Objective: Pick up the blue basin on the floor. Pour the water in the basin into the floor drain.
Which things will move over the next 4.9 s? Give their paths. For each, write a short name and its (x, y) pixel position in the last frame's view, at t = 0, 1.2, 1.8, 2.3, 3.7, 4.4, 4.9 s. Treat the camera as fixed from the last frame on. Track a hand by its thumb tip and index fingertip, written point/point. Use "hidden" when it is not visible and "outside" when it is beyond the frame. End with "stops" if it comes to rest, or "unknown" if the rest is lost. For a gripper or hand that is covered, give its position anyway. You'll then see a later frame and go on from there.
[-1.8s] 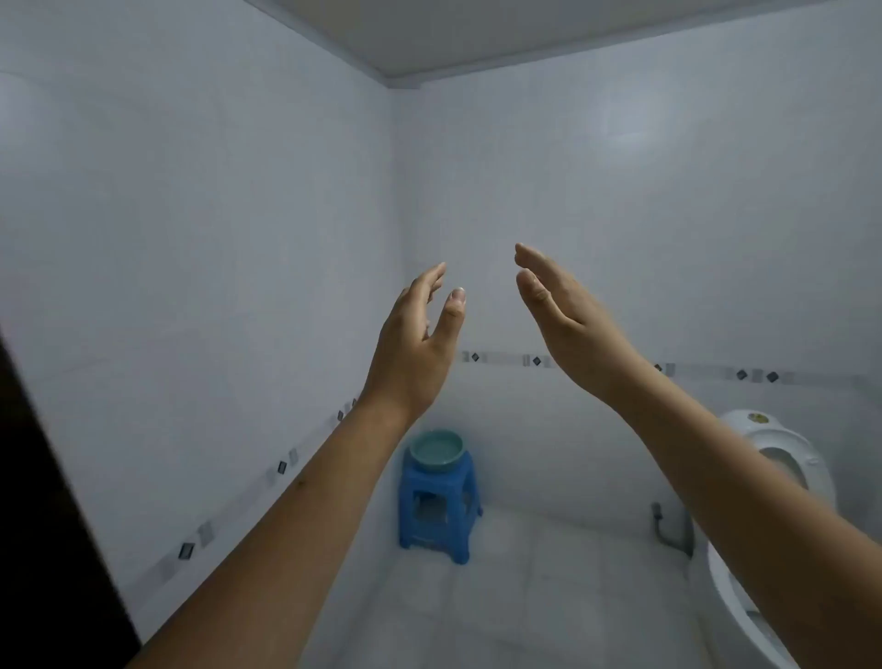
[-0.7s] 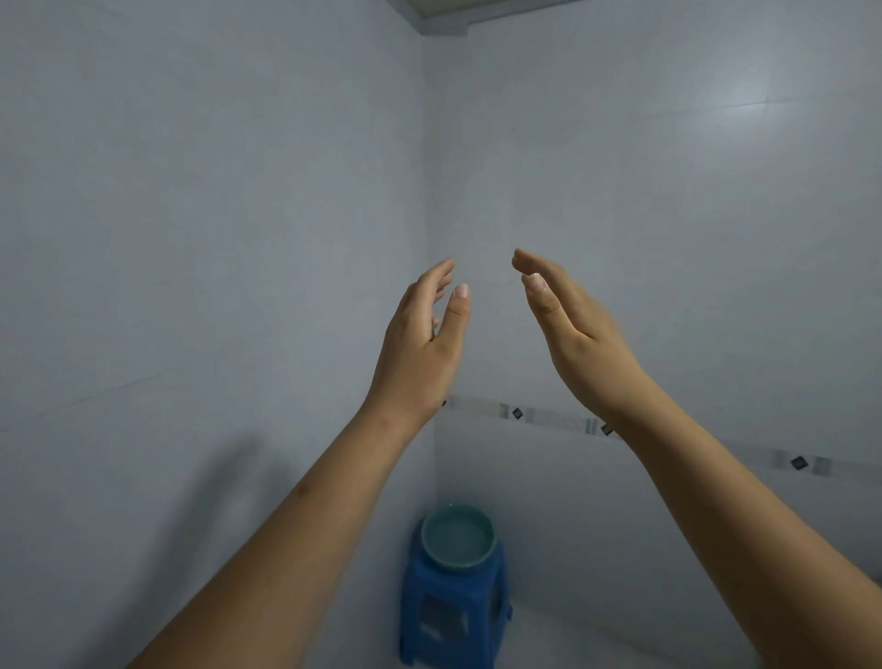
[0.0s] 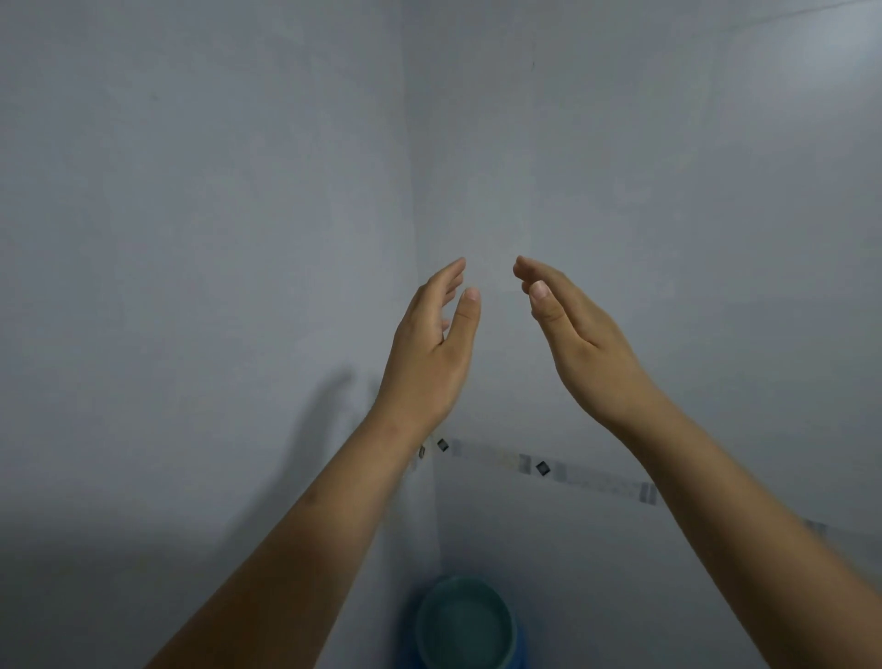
teal plastic basin: (464, 626) (464, 626) (464, 626) (464, 626) (472, 629) (491, 550) (508, 464)
left hand: (469, 286)/(463, 256) (439, 264)/(439, 254) (444, 334)/(443, 329) (452, 473)/(450, 476) (426, 623)/(421, 631) (440, 530)/(432, 533) (451, 434)/(443, 444)
right hand: (541, 282)/(522, 257) (467, 255)/(463, 250) (469, 330)/(462, 331) (473, 449)/(470, 461) (509, 602)/(516, 618) (534, 519)/(546, 542) (557, 437)/(556, 454)

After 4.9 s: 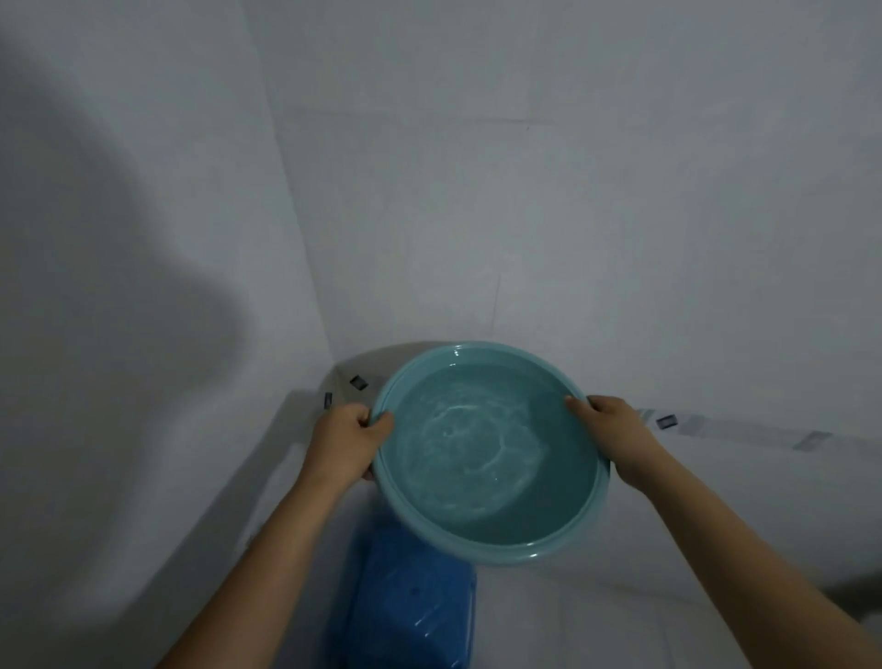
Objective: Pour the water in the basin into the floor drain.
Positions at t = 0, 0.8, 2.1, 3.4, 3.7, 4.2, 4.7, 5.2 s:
teal plastic basin: (491, 452) (654, 533) hidden hidden hidden hidden hidden hidden
left hand: (387, 416)/(375, 441) (503, 427)/(490, 447) unknown
right hand: (567, 398)/(564, 422) (787, 480)/(768, 508) unknown

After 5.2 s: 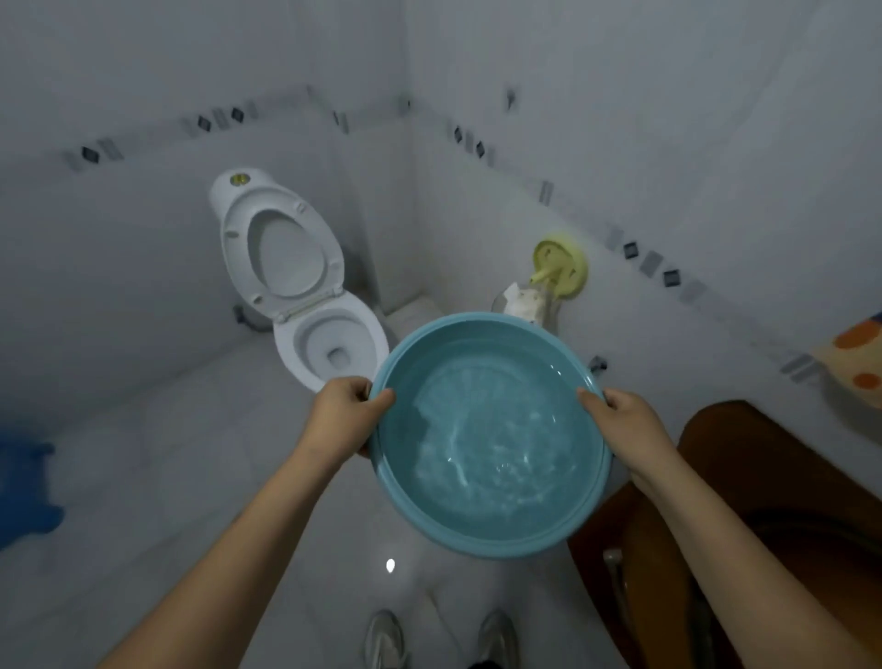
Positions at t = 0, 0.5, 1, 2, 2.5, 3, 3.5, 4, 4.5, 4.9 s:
teal plastic basin: (491, 435) (463, 460) (471, 489) (487, 478) stops
left hand: (387, 393)/(374, 417) (406, 439)/(397, 454) (436, 471)/(429, 479) (455, 463)/(450, 470) stops
right hand: (576, 389)/(570, 414) (519, 444)/(522, 465) (507, 479)/(508, 487) (519, 472)/(518, 476) stops

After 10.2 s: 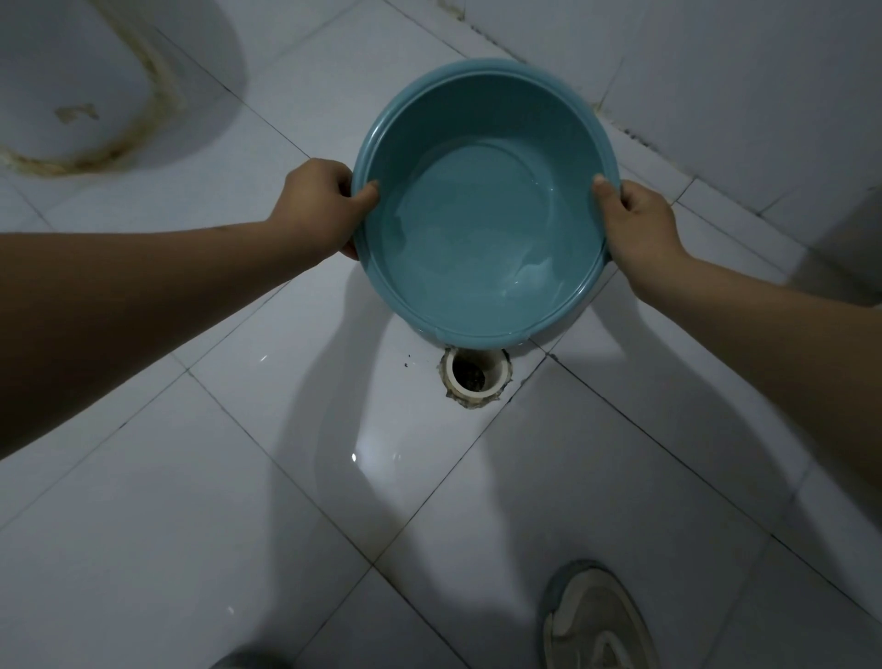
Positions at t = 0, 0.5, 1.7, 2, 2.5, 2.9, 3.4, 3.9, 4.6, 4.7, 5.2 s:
teal plastic basin: (487, 203) (488, 206) (487, 219) (487, 220) (489, 218) (489, 215) (491, 218) (495, 220) (499, 231) (501, 234) (506, 248)
left hand: (374, 183)/(361, 210) (377, 186)/(364, 213) (379, 200)/(369, 225) (378, 204)/(367, 227) (382, 205)/(369, 226) (380, 202)/(368, 224) (382, 207)/(372, 224) (384, 216)/(372, 233) (390, 231)/(375, 238) (392, 235)/(377, 241) (395, 251)/(379, 252)
right hand: (598, 174)/(587, 215) (600, 177)/(590, 216) (601, 192)/(593, 231) (598, 196)/(587, 230) (600, 200)/(588, 234) (601, 198)/(589, 230) (607, 206)/(592, 231) (609, 214)/(594, 229) (609, 242)/(601, 241) (609, 247)/(602, 244) (615, 275)/(606, 275)

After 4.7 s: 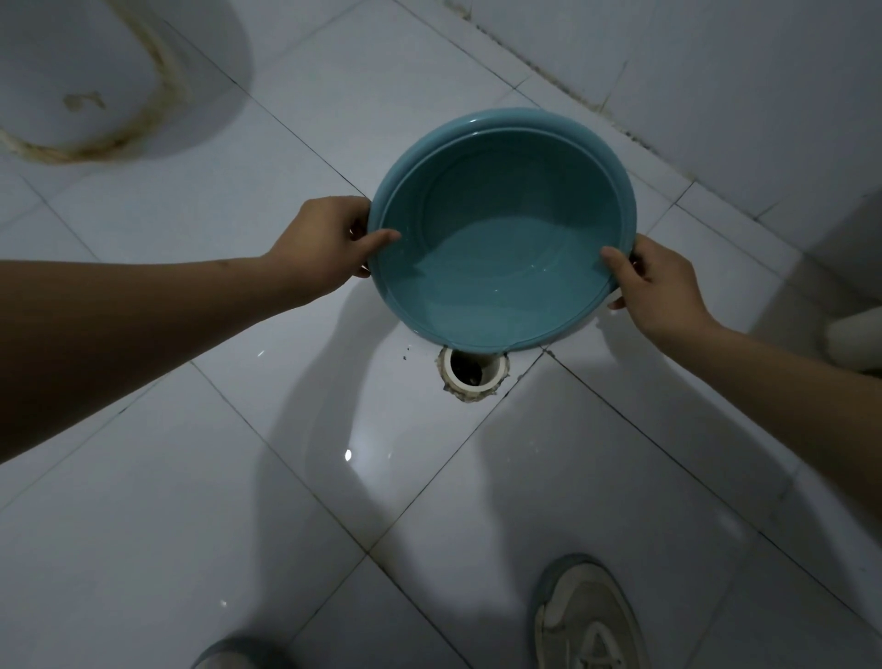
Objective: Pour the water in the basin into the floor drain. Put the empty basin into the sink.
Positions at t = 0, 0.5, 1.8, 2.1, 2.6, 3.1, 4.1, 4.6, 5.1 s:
teal plastic basin: (502, 230) (507, 244) (507, 284) (501, 309) (481, 405) (506, 267) (418, 184) hidden hidden
left hand: (394, 229)/(379, 234) (398, 244)/(382, 245) (382, 294)/(370, 299) (371, 330)/(358, 327) (340, 395)/(351, 373) (396, 265)/(381, 276) (259, 110)/(277, 178) unknown
right hand: (608, 245)/(600, 243) (613, 273)/(604, 273) (614, 354)/(620, 367) (606, 383)/(611, 386) (596, 434)/(593, 417) (615, 320)/(630, 338) (568, 114)/(566, 164) unknown

